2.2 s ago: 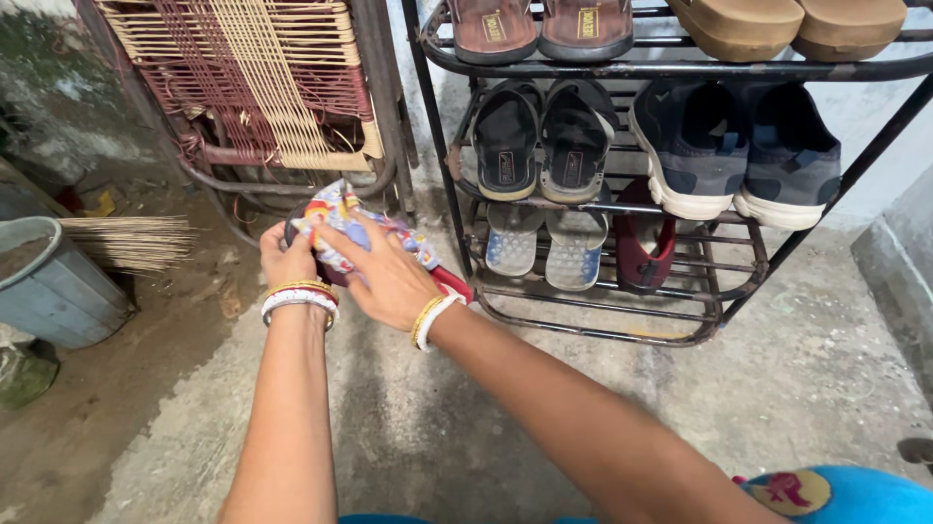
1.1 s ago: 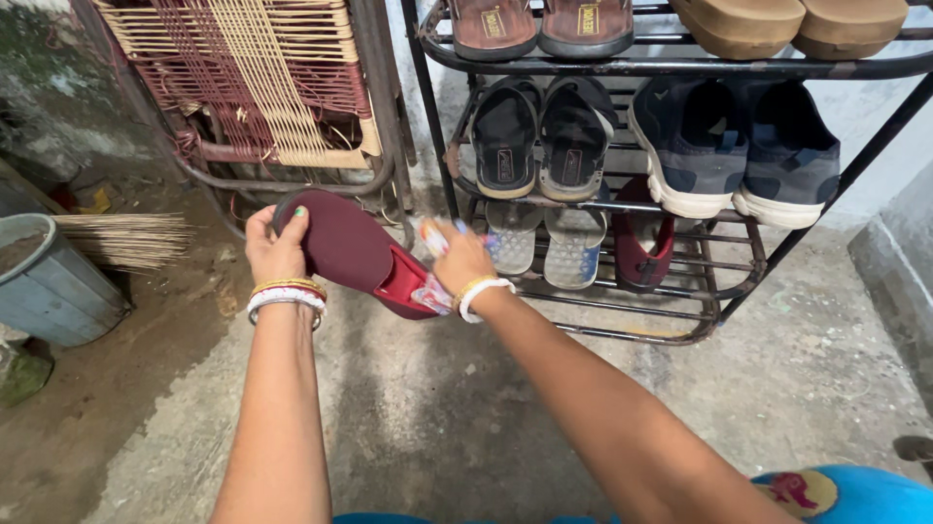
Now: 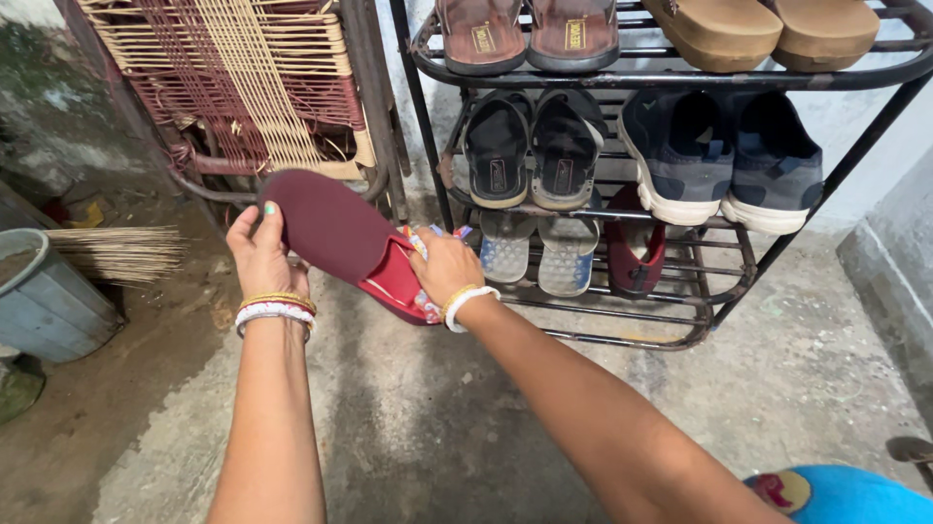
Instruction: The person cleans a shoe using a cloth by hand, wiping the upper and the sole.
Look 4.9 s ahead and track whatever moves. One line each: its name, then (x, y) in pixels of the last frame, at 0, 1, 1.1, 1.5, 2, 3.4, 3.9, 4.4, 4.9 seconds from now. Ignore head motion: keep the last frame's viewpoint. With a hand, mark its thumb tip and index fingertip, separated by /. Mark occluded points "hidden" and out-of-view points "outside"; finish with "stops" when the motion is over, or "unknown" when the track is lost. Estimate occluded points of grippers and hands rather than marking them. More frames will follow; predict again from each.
maroon slip-on shoe: (347, 245) (336, 240) (345, 242) (342, 242) (382, 269) (375, 242) (348, 230) (379, 227) (398, 252)
colorful patterned cloth: (426, 262) (364, 241) (374, 248) (398, 286) (360, 176) (365, 135) (411, 207) (408, 193) (365, 126)
left hand: (271, 210)/(258, 211) (341, 233)/(347, 238) (346, 231)/(358, 241) (341, 235)/(329, 248) (379, 246)/(368, 236) (384, 249)/(353, 228) (365, 243)/(325, 220) (393, 254)/(361, 205) (408, 256)/(376, 208)
right hand: (415, 255)/(417, 231) (391, 264)/(347, 226) (392, 268)/(356, 246) (382, 267)/(378, 264) (382, 242)/(335, 200) (393, 182)/(367, 121) (421, 215)/(414, 184) (408, 196)/(405, 164) (390, 184)/(355, 107)

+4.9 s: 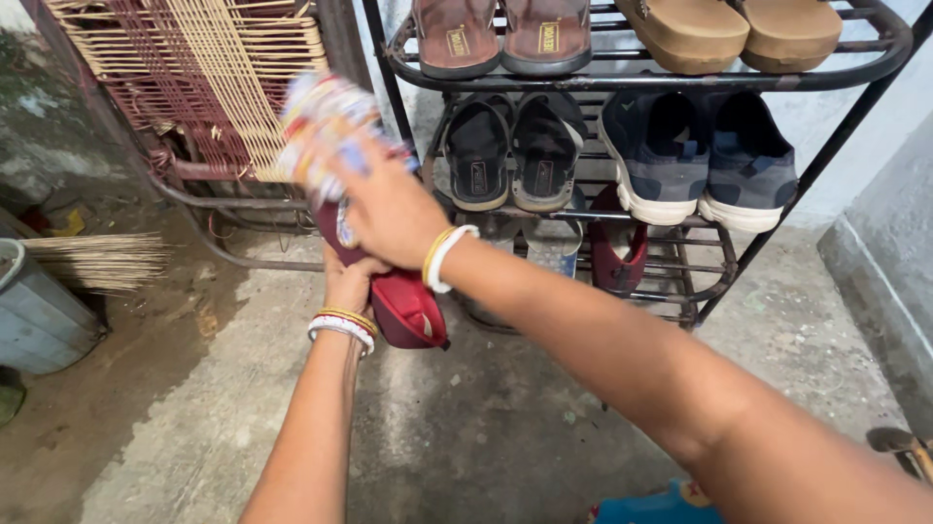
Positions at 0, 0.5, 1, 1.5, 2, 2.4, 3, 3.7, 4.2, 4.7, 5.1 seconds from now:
maroon slip-on shoe: (376, 259) (363, 241) (340, 233) (319, 228) (335, 235) (318, 223) (322, 229) (270, 237) (303, 242) (326, 245) (361, 247)
colorful patterned cloth: (332, 134) (398, 158) (389, 226) (371, 229) (322, 164) (396, 220) (394, 246) (323, 259) (348, 186) (358, 164) (373, 188)
left hand: (386, 262)/(352, 215) (375, 266)/(343, 216) (324, 223)/(332, 209) (296, 220)/(307, 207) (321, 219)/(309, 201) (303, 212)/(290, 200) (305, 216)/(289, 203) (263, 227)/(284, 216) (286, 225)/(273, 226) (318, 228)/(294, 230) (356, 250)/(339, 215)
right hand: (361, 191)/(321, 116) (407, 173)/(398, 126) (381, 221)/(368, 203) (371, 239)/(354, 190) (355, 215)/(317, 147) (413, 228)/(399, 196) (394, 254)/(382, 209) (346, 284)/(312, 273) (361, 246)/(343, 184) (384, 197)/(350, 158) (377, 206)/(368, 146)

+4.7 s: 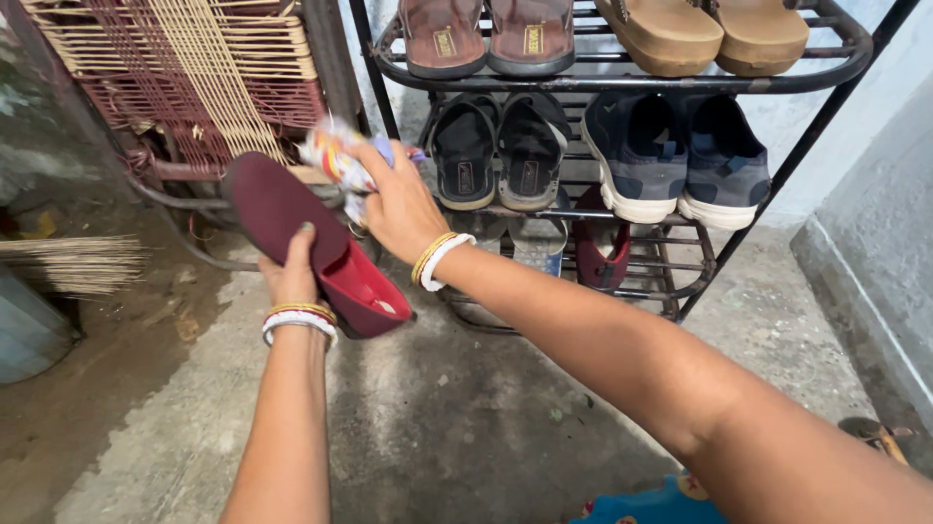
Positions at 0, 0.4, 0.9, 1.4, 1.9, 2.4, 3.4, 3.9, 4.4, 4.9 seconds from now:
maroon slip-on shoe: (313, 245) (349, 246) (305, 237) (300, 232) (297, 239) (259, 246) (306, 238) (339, 247) (345, 249) (347, 251)
colorful patterned cloth: (347, 163) (361, 188) (369, 206) (378, 270) (312, 195) (329, 274) (400, 294) (348, 194) (353, 179) (360, 212)
left hand: (305, 228)/(280, 230) (344, 249)/(326, 215) (300, 237)/(273, 216) (288, 230)/(269, 210) (305, 231)/(305, 227) (241, 237)/(258, 237) (294, 241)/(262, 210) (326, 242)/(305, 209) (332, 246)/(314, 216) (314, 204)/(317, 195)
right hand: (373, 196)/(339, 157) (365, 206)/(356, 146) (378, 225)/(378, 195) (373, 272)/(365, 231) (323, 250)/(291, 194) (368, 293)/(327, 291) (397, 282)/(382, 232) (365, 225)/(344, 157) (373, 201)/(360, 149) (349, 231)/(362, 180)

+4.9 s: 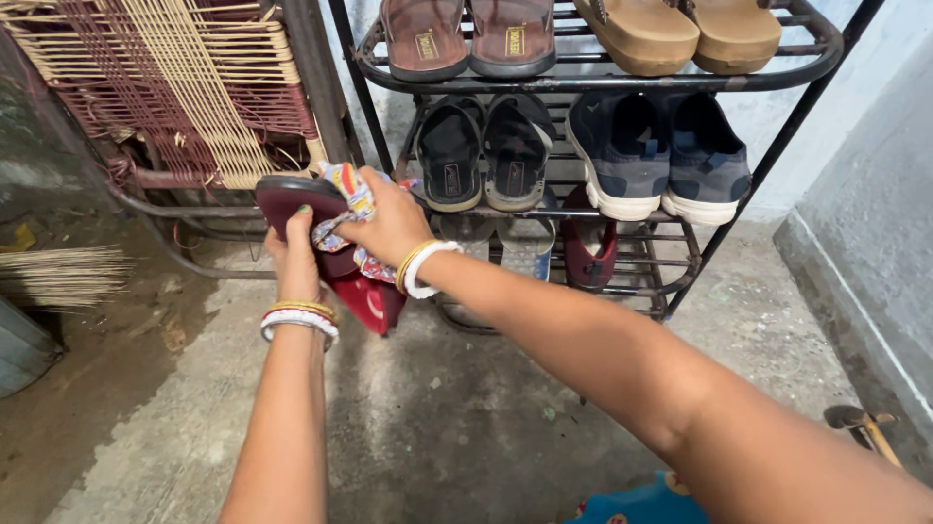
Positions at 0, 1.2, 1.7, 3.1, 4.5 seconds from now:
maroon slip-on shoe: (335, 250) (298, 267) (344, 268) (337, 265) (337, 297)
colorful patterned cloth: (347, 211) (383, 244) (350, 221) (343, 182) (361, 238)
left hand: (301, 203)/(304, 195) (241, 233)/(241, 225) (309, 228)/(302, 214) (301, 227)/(292, 213) (283, 224)/(277, 221)
right hand: (337, 230)/(349, 179) (395, 235)/(366, 207) (354, 236)/(337, 190) (354, 209)/(337, 165) (346, 257)/(355, 210)

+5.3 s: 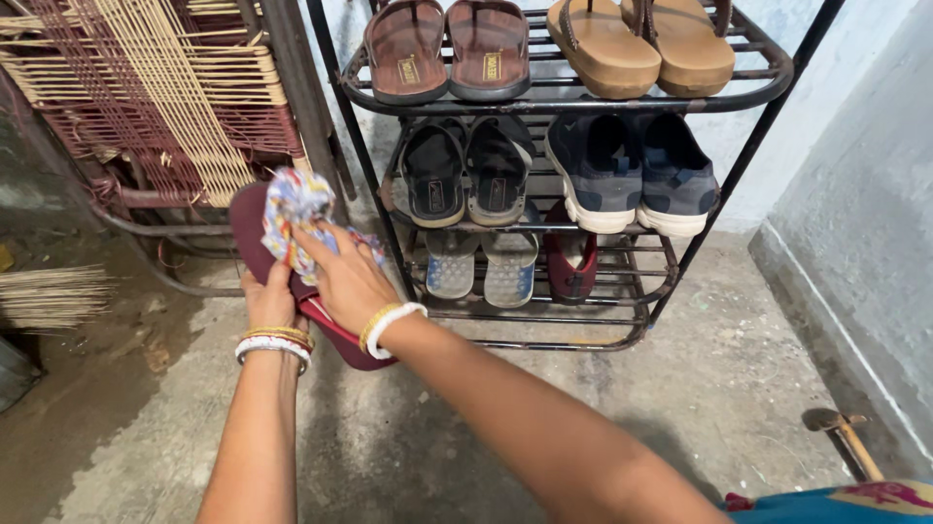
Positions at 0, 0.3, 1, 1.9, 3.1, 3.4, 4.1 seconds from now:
maroon slip-on shoe: (306, 282) (292, 274) (279, 268) (260, 280) (294, 289) (317, 306) (247, 268)
colorful patterned cloth: (300, 215) (367, 300) (362, 321) (329, 331) (300, 232) (271, 206) (353, 332)
left hand: (287, 256)/(272, 246) (266, 254)/(241, 259) (252, 249)/(229, 252) (236, 268)/(216, 278) (266, 260)/(247, 258) (292, 264)/(267, 248) (210, 256)/(196, 246)
right hand: (322, 272)/(293, 228) (377, 311)/(372, 294) (368, 314)/(356, 287) (359, 350)/(335, 352) (320, 253)/(301, 206) (272, 257)/(222, 204) (329, 303)/(338, 299)

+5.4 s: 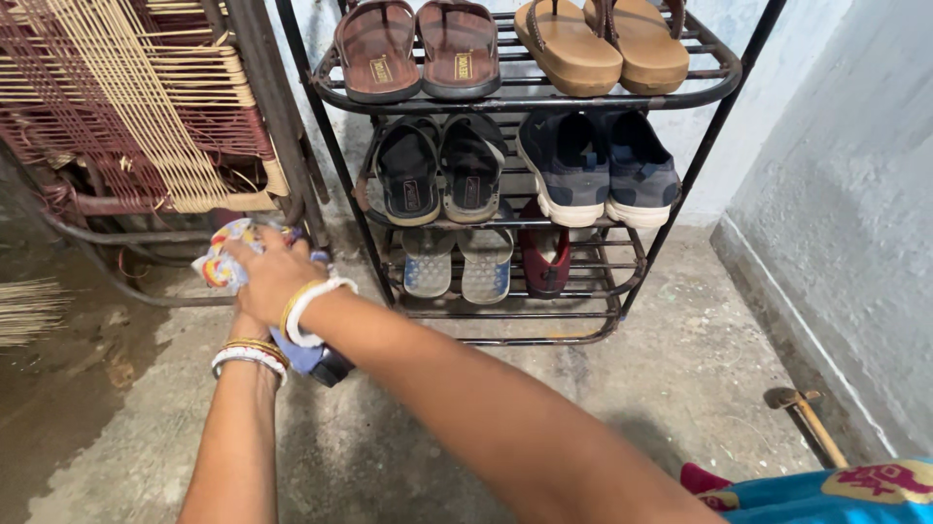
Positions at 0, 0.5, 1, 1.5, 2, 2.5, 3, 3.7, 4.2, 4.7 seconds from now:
maroon slip-on shoe: (299, 329) (226, 289) (244, 298) (285, 304) (324, 320) (259, 281) (295, 278) (275, 301) (185, 277) (231, 282)
colorful patterned cloth: (248, 265) (275, 323) (359, 294) (331, 307) (289, 200) (365, 297) (267, 188) (190, 213) (262, 302) (245, 200)
left hand: (262, 265)/(282, 249) (187, 280)/(216, 289) (194, 272)/(230, 268) (243, 252)/(286, 257) (278, 254)/(310, 253) (190, 256)/(229, 238) (235, 247)/(271, 227) (208, 247)/(240, 227) (119, 263)/(164, 242) (157, 260)/(192, 237)
right hand: (241, 292)/(230, 246) (292, 353)/(256, 323) (361, 291)/(349, 269) (309, 307)/(293, 296) (298, 249)/(281, 203) (347, 281)/(351, 276) (270, 206)/(261, 172) (201, 251)/(161, 213) (313, 320)/(279, 330) (268, 214)/(244, 167)

